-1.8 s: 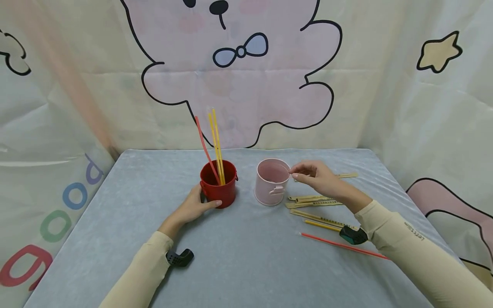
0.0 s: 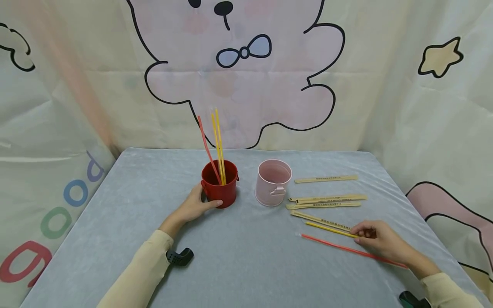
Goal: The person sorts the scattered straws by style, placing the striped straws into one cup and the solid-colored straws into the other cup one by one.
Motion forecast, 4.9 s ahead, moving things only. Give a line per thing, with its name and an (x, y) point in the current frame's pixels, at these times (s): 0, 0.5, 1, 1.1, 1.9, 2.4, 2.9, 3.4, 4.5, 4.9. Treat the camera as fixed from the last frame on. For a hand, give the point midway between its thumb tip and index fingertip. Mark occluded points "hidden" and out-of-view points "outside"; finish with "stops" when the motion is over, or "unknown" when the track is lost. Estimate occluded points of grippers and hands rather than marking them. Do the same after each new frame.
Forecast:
yellow plastic straw: (346, 234) (346, 234) (349, 221) (347, 217) (322, 189) (310, 178) (292, 159) (273, 143) (245, 121) (238, 131)
right hand: (357, 239) (356, 238) (359, 226) (358, 221) (328, 193) (313, 183) (296, 169) (276, 153) (245, 126) (238, 137)

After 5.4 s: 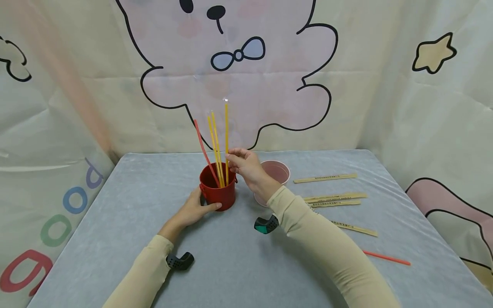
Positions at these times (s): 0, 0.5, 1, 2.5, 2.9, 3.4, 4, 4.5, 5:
yellow plastic straw: (227, 147) (227, 148) (218, 153) stops
red plastic straw: (368, 253) (368, 253) (368, 253) (368, 253) (368, 253) (350, 253) (350, 253) (345, 246) (326, 228)
right hand: (229, 154) (229, 154) (233, 152) (319, 224) (340, 241) (345, 248) (347, 249) (345, 244) (336, 225)

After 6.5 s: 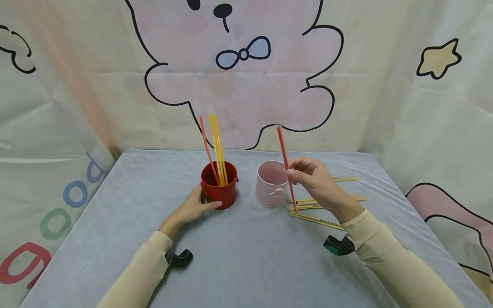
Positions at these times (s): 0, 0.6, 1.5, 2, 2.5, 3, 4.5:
red plastic straw: (287, 169) (268, 146) (238, 138) (231, 154) (230, 154) (238, 157) (238, 155)
right hand: (291, 172) (272, 146) (242, 137) (233, 154) (235, 149) (240, 147) (269, 165)

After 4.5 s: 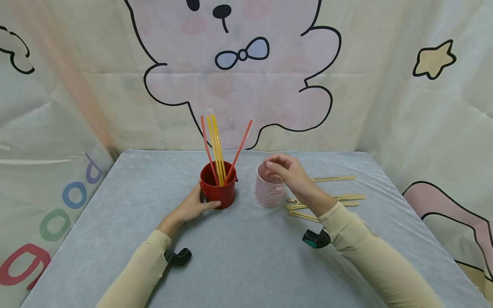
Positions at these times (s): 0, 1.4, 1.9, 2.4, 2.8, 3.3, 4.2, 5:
brown paper-wrapped straw: (326, 179) (326, 179) (326, 179) (326, 179) (326, 179) (326, 179) (324, 182) (323, 156)
left hand: (220, 189) (200, 210) (220, 214) (247, 206) (260, 200) (266, 187) stops
right hand: (269, 164) (306, 174) (316, 177) (326, 173) (328, 169) (324, 169) (327, 181) (329, 158)

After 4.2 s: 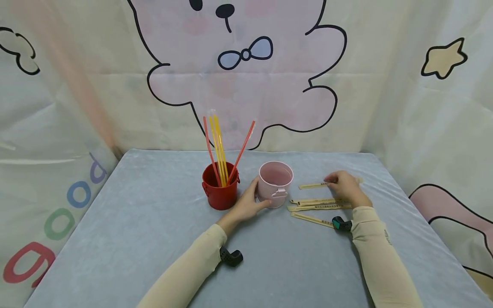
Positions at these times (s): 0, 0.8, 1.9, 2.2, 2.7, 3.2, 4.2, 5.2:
brown paper-wrapped straw: (328, 184) (327, 157) (284, 165) stops
brown paper-wrapped straw with bent tip: (327, 200) (327, 200) (327, 200) (327, 200) (327, 200) (328, 201) (326, 190) (345, 154)
right hand: (331, 183) (334, 159) (302, 170) (319, 188) (327, 200) (327, 203) (328, 192) (344, 157)

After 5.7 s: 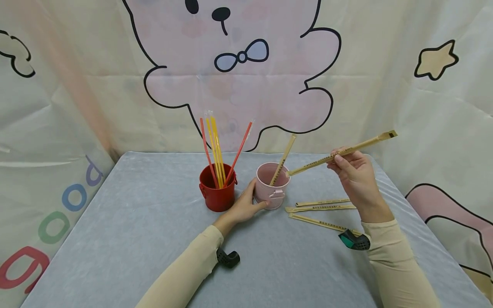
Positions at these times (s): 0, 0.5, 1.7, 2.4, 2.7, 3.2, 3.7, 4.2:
brown paper-wrapped straw with bent tip: (338, 155) (314, 163) (291, 178) stops
right hand: (340, 155) (316, 164) (301, 178) (313, 178) (320, 182) (322, 200) stops

